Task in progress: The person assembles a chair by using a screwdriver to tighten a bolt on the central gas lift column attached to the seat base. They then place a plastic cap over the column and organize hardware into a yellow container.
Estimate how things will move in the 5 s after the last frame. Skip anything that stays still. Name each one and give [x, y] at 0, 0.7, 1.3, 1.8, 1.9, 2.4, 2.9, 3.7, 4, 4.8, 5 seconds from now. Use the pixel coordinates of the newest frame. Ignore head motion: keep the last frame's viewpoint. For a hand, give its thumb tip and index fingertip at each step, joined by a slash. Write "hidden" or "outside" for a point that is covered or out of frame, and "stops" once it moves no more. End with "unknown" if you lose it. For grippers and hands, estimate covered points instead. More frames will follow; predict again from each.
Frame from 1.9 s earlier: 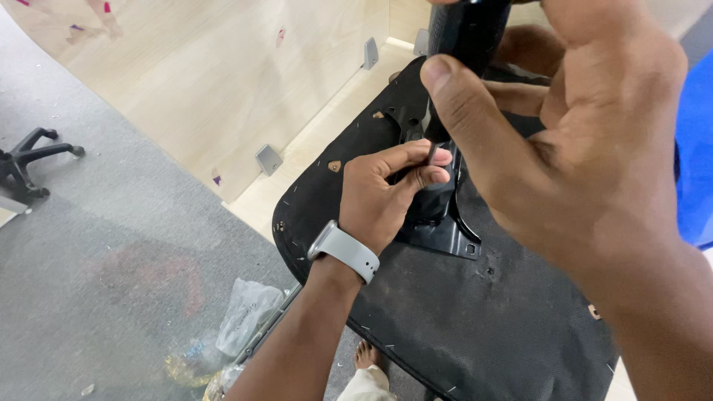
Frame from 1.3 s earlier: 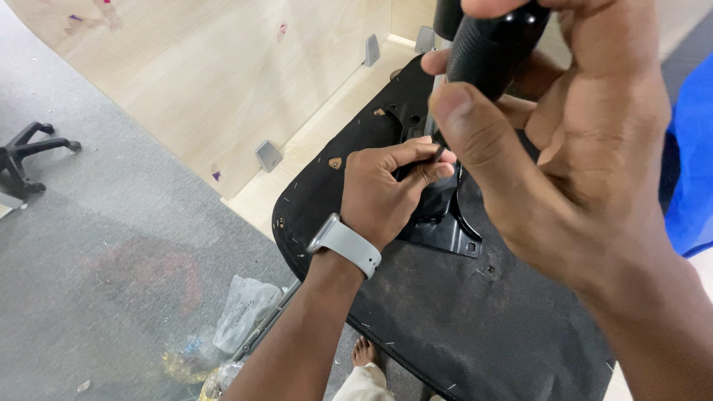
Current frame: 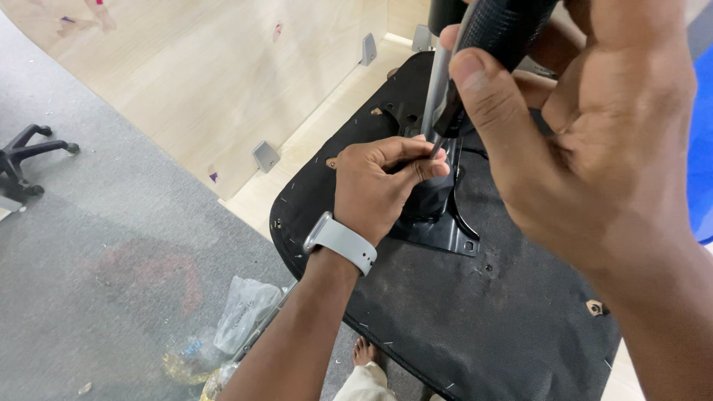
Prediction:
black-handled screwdriver: [463, 89] [453, 93] [458, 95] [458, 100] [457, 97] [460, 98] [441, 95] [452, 83] [470, 95] [450, 87] [458, 90]
left hand: [443, 163]/[438, 144] [458, 165]/[451, 143] [452, 149]/[449, 144] [451, 154]/[446, 147] [450, 155]/[449, 145] [447, 154]/[445, 140] [450, 157]/[438, 147] [441, 150]/[444, 138] [448, 147]/[447, 142] [445, 143]/[449, 133] [448, 150]/[448, 138]
right hand: [486, 78]/outside [463, 86]/[490, 52] [477, 105]/[511, 19] [457, 66]/[489, 44] [464, 66]/[485, 32] [475, 90]/[495, 25] [464, 81]/[474, 8] [445, 109]/[490, 31] [479, 96]/[512, 38] [477, 69]/[494, 13] [465, 72]/outside

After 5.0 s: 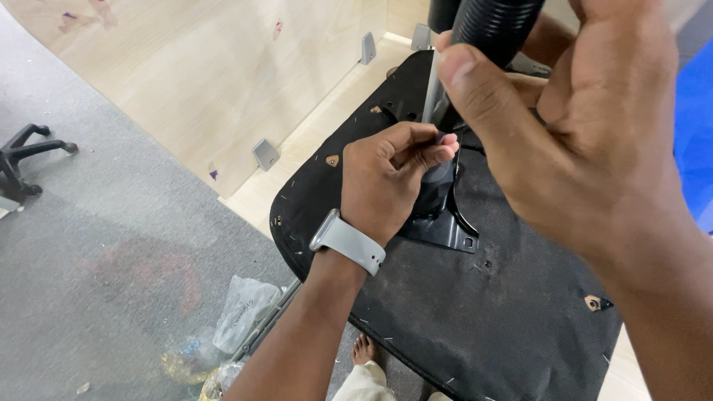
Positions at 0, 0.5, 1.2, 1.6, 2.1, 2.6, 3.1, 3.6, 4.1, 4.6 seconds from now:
black-handled screwdriver: [459, 87] [449, 89] [440, 94] [462, 87] [475, 88] [456, 67] [461, 89] [446, 85] [461, 81] [452, 89]
left hand: [448, 148]/[448, 135] [445, 147]/[441, 139] [453, 149]/[448, 133] [454, 152]/[449, 146] [463, 147]/[451, 149] [438, 147]/[435, 152] [459, 147]/[447, 143] [453, 148]/[463, 135] [455, 151]/[454, 141] [454, 152]/[453, 144]
right hand: [466, 68]/outside [479, 53]/outside [454, 61]/outside [466, 69]/outside [545, 46]/outside [534, 79]/[522, 38] [502, 42]/outside [493, 43]/outside [443, 65]/outside [464, 54]/outside

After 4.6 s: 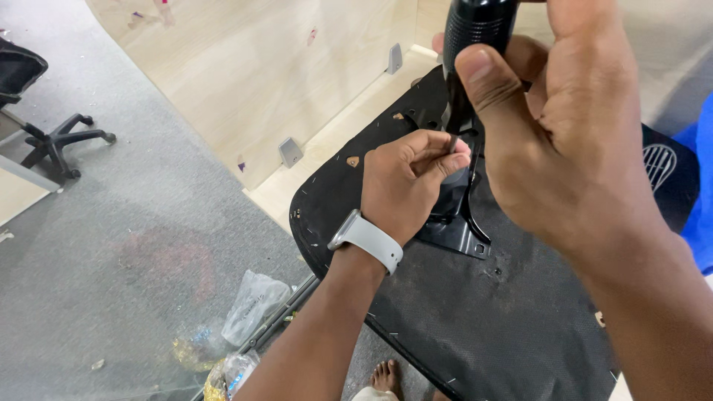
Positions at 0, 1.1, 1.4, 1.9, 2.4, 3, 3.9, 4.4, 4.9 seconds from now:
black-handled screwdriver: [461, 95] [466, 94] [469, 98] [469, 101] [471, 105] [476, 109] [470, 102] [470, 106] [478, 100]
left hand: [462, 156]/[462, 149] [457, 157]/[466, 141] [461, 161]/[467, 138] [465, 159]/[465, 140] [467, 156]/[466, 148] [467, 160]/[467, 154] [464, 155]/[466, 146] [465, 158]/[468, 147] [468, 154]/[470, 135]
right hand: [470, 62]/outside [487, 61]/[508, 58] [488, 69]/[526, 81] [496, 47]/[522, 71] [466, 67]/[493, 51] [502, 74]/[498, 34] [498, 62]/[534, 86] [485, 68]/[508, 78] [516, 52]/[511, 80]

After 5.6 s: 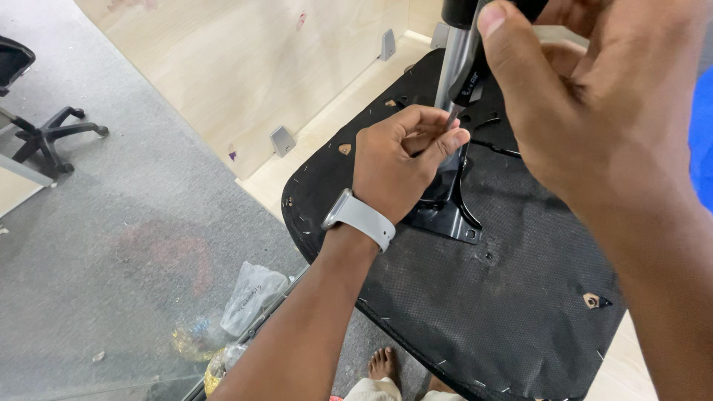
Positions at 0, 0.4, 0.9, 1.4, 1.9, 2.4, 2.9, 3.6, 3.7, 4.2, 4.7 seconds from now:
right hand: [504, 20]/[527, 42] [523, 21]/[528, 60] [488, 60]/[524, 54] [504, 37]/[511, 60] [499, 58]/[524, 37] [516, 29]/[504, 33] [508, 27]/[520, 9] [497, 55]/[522, 35] [498, 49]/[526, 32] [500, 47]/outside [473, 44]/outside

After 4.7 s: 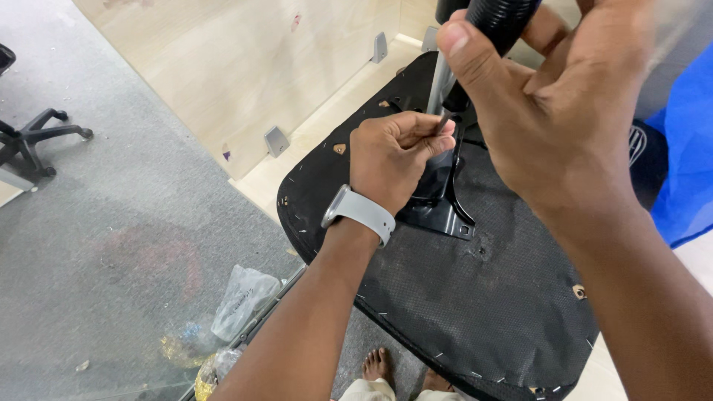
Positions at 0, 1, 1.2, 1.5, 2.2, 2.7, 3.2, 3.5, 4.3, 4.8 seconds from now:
black-handled screwdriver: [461, 89] [456, 82] [464, 84] [464, 89] [457, 82] [465, 85] [463, 81] [463, 84] [466, 78] [468, 74]
right hand: [467, 42]/outside [504, 38]/[500, 43] [494, 53]/[508, 49] [470, 56]/[498, 60] [485, 36]/[513, 63] [486, 47]/[517, 71] [501, 32]/[502, 26] [488, 46]/[520, 41] [496, 23]/[516, 4] [499, 39]/[539, 11]

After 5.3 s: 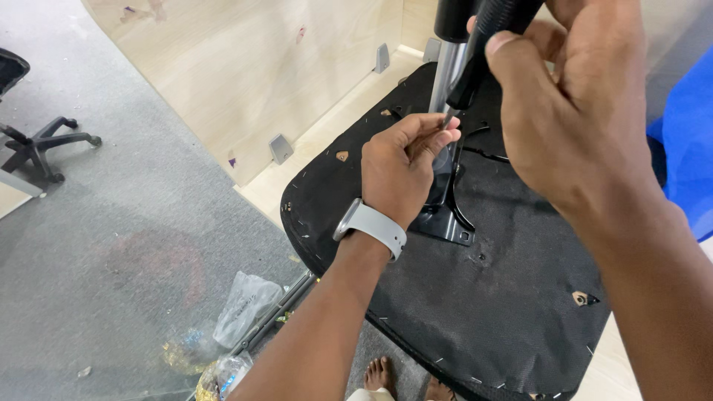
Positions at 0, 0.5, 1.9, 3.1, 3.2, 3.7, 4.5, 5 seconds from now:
black-handled screwdriver: [467, 82] [460, 84] [507, 73] [504, 192] [499, 208] [508, 239] [528, 244] [528, 244]
round black plastic knob: hidden hidden [428, 159] [434, 159] [434, 158] [436, 158] [441, 155] [443, 154]
left hand: [450, 132]/[451, 119] [451, 137]/[444, 126] [447, 188]/[424, 136] [463, 183]/[439, 141] [463, 181]/[442, 140] [465, 178]/[448, 140] [465, 166]/[458, 150] [465, 157]/[457, 147]
right hand: [500, 31]/outside [478, 39]/[514, 5] [571, 9]/outside [503, 153]/[539, 131] [485, 174]/[525, 141] [484, 210]/[512, 185] [433, 207]/[462, 163] [439, 207]/[461, 204]

